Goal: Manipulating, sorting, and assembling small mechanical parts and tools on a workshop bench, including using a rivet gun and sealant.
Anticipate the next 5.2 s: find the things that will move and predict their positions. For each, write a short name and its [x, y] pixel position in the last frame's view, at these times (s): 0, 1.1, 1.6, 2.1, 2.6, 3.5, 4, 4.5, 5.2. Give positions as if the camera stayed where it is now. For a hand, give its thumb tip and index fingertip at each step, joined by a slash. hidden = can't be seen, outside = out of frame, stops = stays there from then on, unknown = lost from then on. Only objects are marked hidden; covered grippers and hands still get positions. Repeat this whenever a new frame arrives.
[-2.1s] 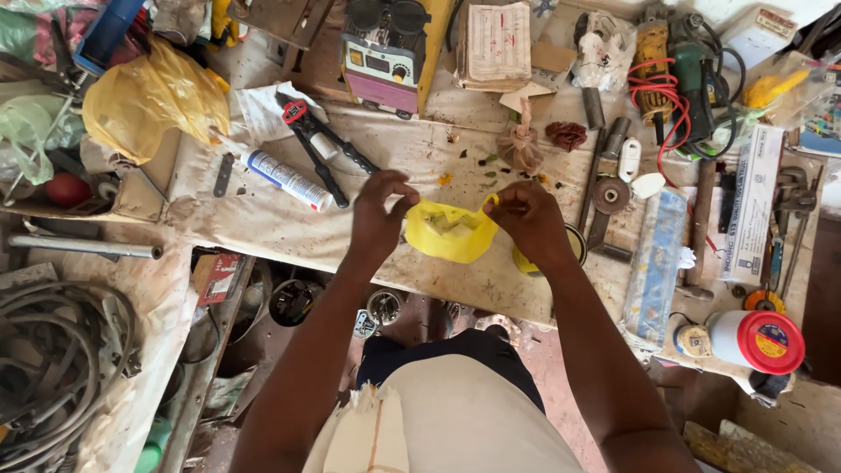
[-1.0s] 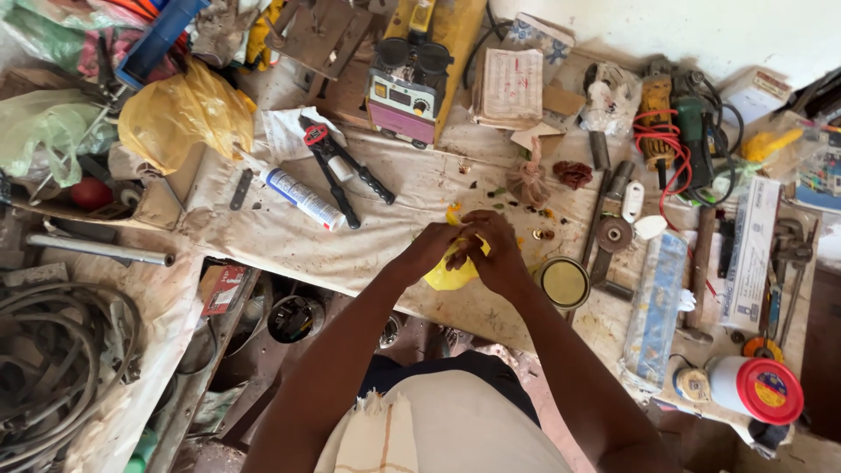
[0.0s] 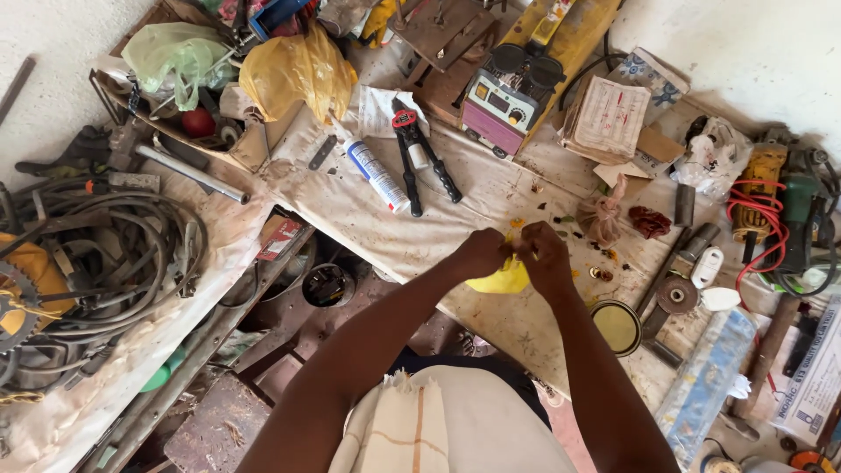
small bright yellow plastic bag: [501, 276] [494, 273] [497, 284] [515, 276] [542, 176] [541, 158] stops
red and black rivet gun: [417, 151] [417, 151] [417, 151] [417, 151] [417, 151] [417, 151] [424, 144] [433, 192] [506, 196]
left hand: [510, 249]/[498, 256] [470, 228]/[470, 239] [503, 264]/[503, 254] [524, 256]/[530, 247] [440, 240]/[440, 229] [375, 259]/[376, 251] [347, 281]/[353, 274] [372, 265]/[378, 258] [466, 259]/[451, 263]
right hand: [516, 242]/[519, 243] [532, 300]/[539, 299] [519, 264]/[521, 272] [511, 267]/[520, 250] [559, 158]/[566, 158] [427, 227]/[444, 198] [419, 203]/[465, 158] [420, 242]/[458, 223] [473, 264]/[474, 267]

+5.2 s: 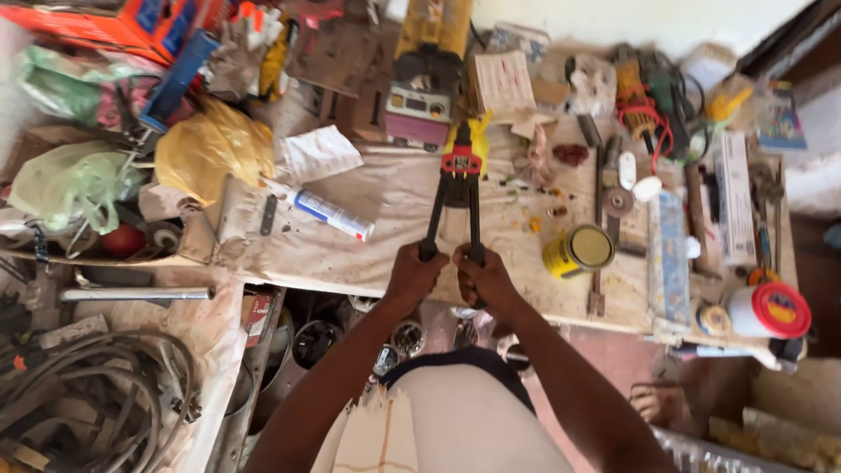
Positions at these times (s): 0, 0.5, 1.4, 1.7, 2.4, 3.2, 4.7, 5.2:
red and black rivet gun: [457, 188] [476, 204] [467, 214] [464, 219] [458, 218] [470, 199] [497, 218] [505, 266]
left hand: [447, 257]/[436, 267] [442, 257]/[423, 270] [394, 260]/[377, 259] [382, 258]/[369, 250] [388, 264]/[374, 264] [433, 236]/[438, 261] [454, 260]/[466, 252] [463, 269]/[471, 271]
right hand: [456, 258]/[458, 260] [492, 262]/[509, 272] [532, 262]/[523, 257] [543, 257]/[529, 254] [526, 259]/[518, 256] [475, 264]/[472, 261] [456, 280]/[512, 246] [458, 284]/[490, 261]

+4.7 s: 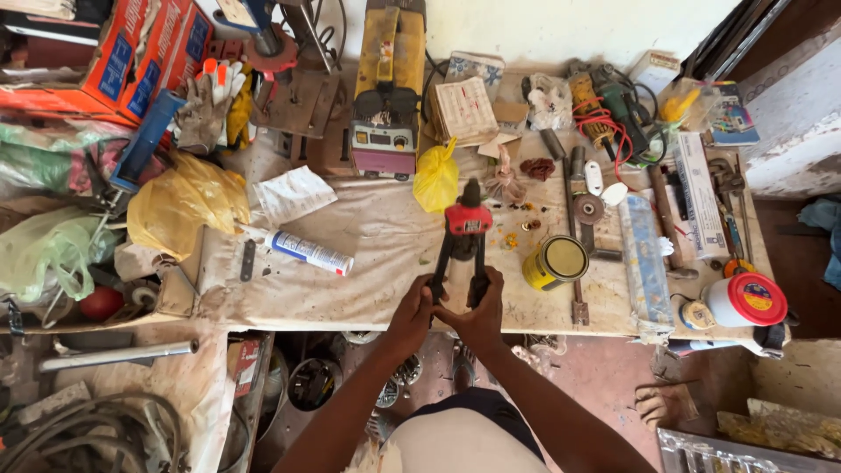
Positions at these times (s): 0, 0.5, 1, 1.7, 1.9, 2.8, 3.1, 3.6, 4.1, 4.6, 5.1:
red and black rivet gun: [464, 243] [477, 288] [466, 283] [442, 242] [443, 249] [435, 218] [412, 226] [414, 216] [411, 209] [402, 222] [392, 232]
left hand: [427, 288]/[440, 279] [436, 297]/[445, 298] [423, 297]/[431, 306] [382, 268]/[367, 297] [378, 268]/[355, 297] [421, 250]/[422, 257] [397, 199]/[414, 203] [389, 196]/[401, 188] [388, 196]/[399, 188] [376, 211]/[388, 204] [360, 216]/[377, 209]
right hand: [434, 308]/[483, 268] [436, 312]/[464, 286] [446, 310]/[478, 284] [501, 269]/[510, 256] [509, 272]/[514, 258] [450, 273]/[449, 260] [448, 262]/[444, 247] [446, 229]/[430, 251] [433, 227]/[424, 229] [435, 237]/[425, 240] [430, 243]/[412, 251]

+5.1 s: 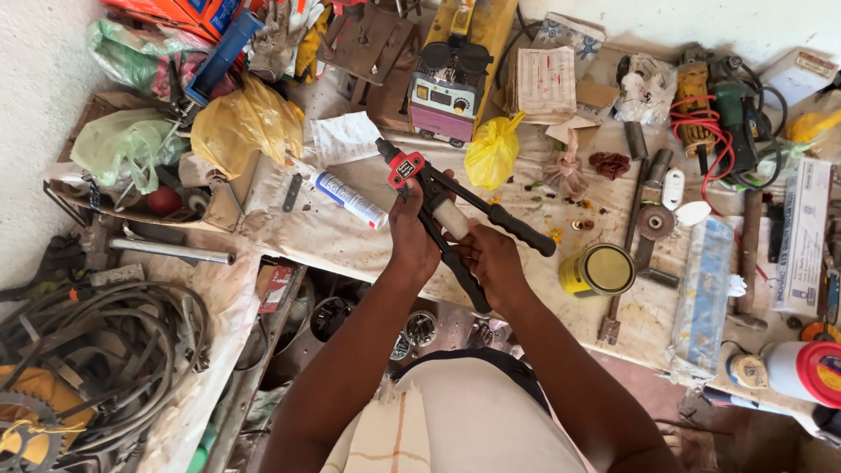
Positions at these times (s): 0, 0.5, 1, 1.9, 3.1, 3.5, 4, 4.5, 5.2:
red and black rivet gun: [439, 202] [430, 206] [429, 206] [442, 211] [420, 213] [435, 212] [438, 175] stops
left hand: [409, 180]/[428, 175] [398, 182]/[421, 180] [396, 185]/[421, 183] [417, 195]/[436, 190] [404, 189]/[416, 190] [425, 197]/[430, 200] [422, 231]/[416, 227] [379, 269]/[381, 265] [333, 301]/[338, 298]
right hand: [475, 223]/[456, 226] [457, 225]/[444, 232] [436, 238]/[444, 234] [473, 225]/[455, 252] [443, 263]/[451, 247] [450, 268]/[475, 214] [450, 210]/[464, 161] [431, 212]/[429, 185] [371, 229]/[382, 212]

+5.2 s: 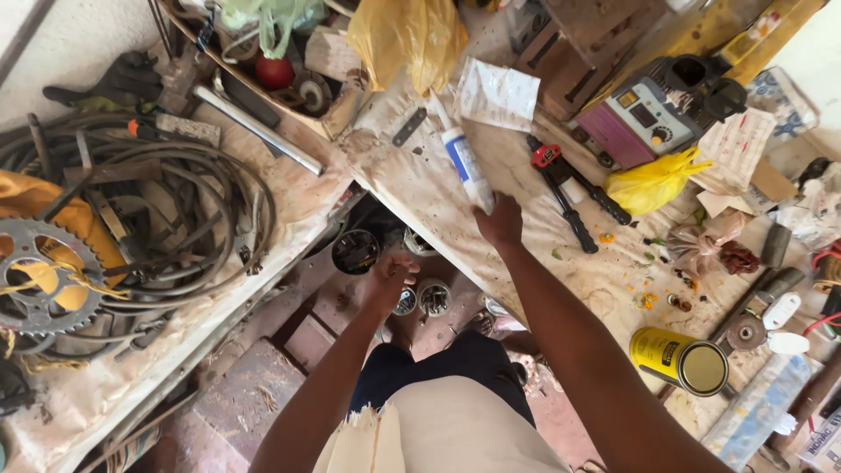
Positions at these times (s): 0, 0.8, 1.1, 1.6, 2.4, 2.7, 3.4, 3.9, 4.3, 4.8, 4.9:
white and blue sealant cartridge: [467, 169] [500, 251] [528, 234] [523, 236] [505, 201] [508, 193] [501, 161] stops
left hand: [407, 264]/[411, 261] [455, 255]/[459, 252] [482, 226]/[487, 221] [553, 243]/[548, 219] [500, 205]/[467, 173] [466, 235]/[447, 217] [433, 239]/[435, 227] [439, 237]/[441, 230] [434, 209]/[433, 198] [424, 210]/[448, 218] [421, 204]/[454, 208]
right hand: [471, 208]/[490, 196] [509, 278]/[499, 276] [532, 277]/[516, 267] [511, 278]/[503, 251] [490, 219]/[502, 206] [503, 215]/[526, 192] [519, 185]/[531, 152] [521, 233]/[537, 198] [505, 274]/[536, 249] [450, 208]/[463, 140] [438, 232]/[454, 183]

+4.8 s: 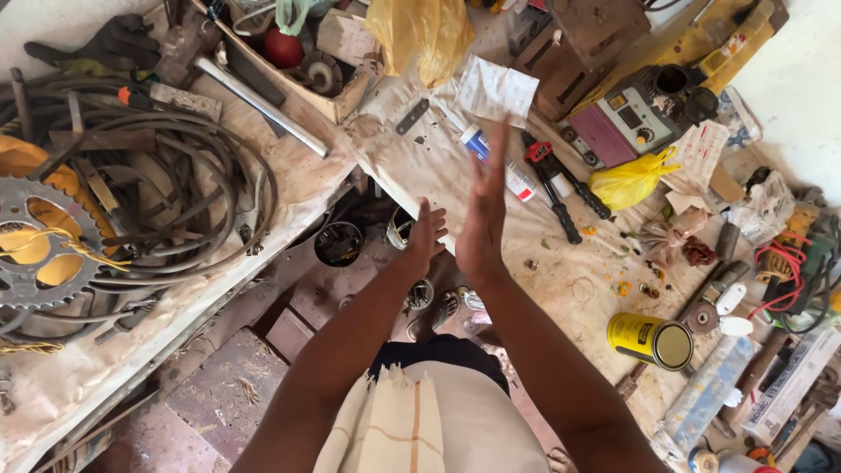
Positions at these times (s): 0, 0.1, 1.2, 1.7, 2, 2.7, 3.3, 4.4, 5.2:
small flat gray metal plate: [413, 116] [413, 116] [413, 116] [397, 154] [387, 179] [406, 327] hidden [429, 298] hidden
left hand: [424, 199]/[444, 209] [424, 192]/[453, 199] [363, 263]/[367, 259] [347, 276]/[351, 270] [346, 278]/[350, 273] [359, 364]/[362, 359] [357, 381]/[360, 376] [394, 291]/[392, 286] [410, 312]/[405, 300]
right hand: [480, 183]/[488, 122] [453, 213]/[469, 167] [409, 111]/[436, 118] [410, 118]/[418, 112] [401, 187]/[411, 193] [413, 322]/[413, 321] [442, 381]/[443, 381] [432, 301]/[430, 297] [418, 301]/[420, 294]

